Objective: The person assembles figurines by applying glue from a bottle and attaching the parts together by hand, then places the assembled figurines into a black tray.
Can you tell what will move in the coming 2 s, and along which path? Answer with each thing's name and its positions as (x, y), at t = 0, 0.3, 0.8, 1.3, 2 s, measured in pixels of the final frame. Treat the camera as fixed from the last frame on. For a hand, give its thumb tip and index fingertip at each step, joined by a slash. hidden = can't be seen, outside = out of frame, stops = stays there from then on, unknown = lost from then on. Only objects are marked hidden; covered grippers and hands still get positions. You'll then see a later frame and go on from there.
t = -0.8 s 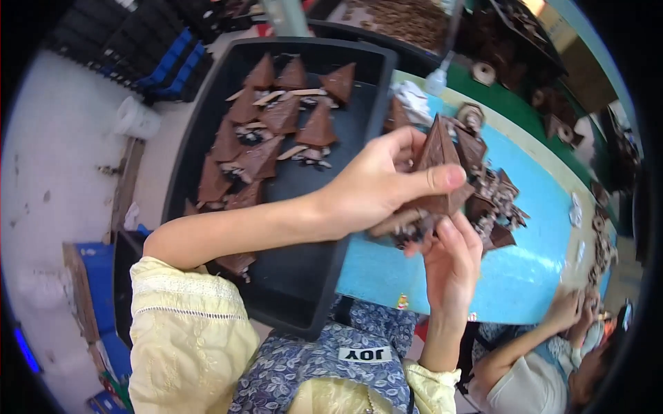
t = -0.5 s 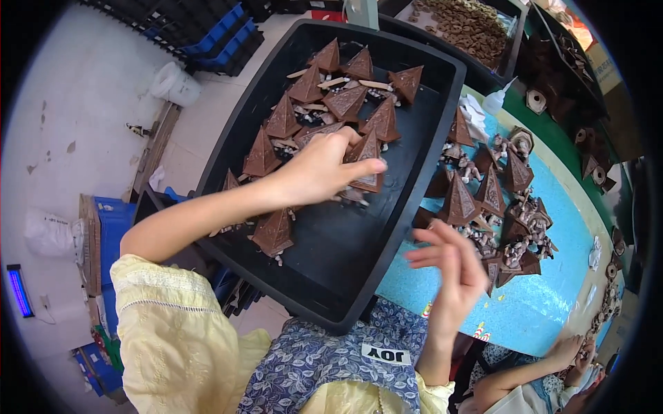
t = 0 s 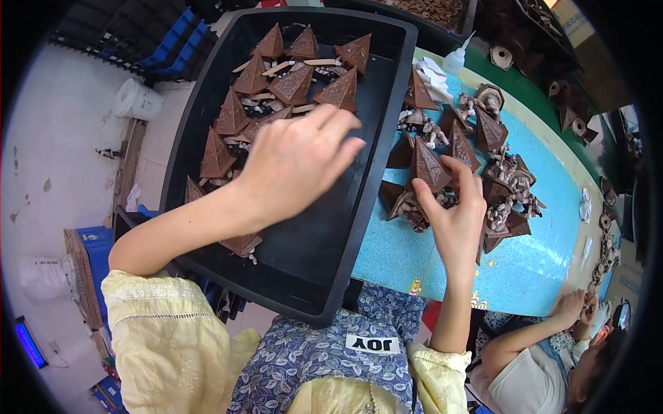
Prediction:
brown pyramid-headed figurine: (430, 174) (444, 172) (444, 192) (432, 188) (420, 200)
left hand: (355, 146)/(348, 126) (464, 146)/(465, 158) (458, 150)/(468, 180) (421, 139)/(463, 178) (421, 202)/(427, 175)
right hand: (418, 186)/(447, 161) (432, 212)/(488, 176) (418, 235)/(473, 206) (430, 236)/(459, 209) (394, 254)/(440, 237)

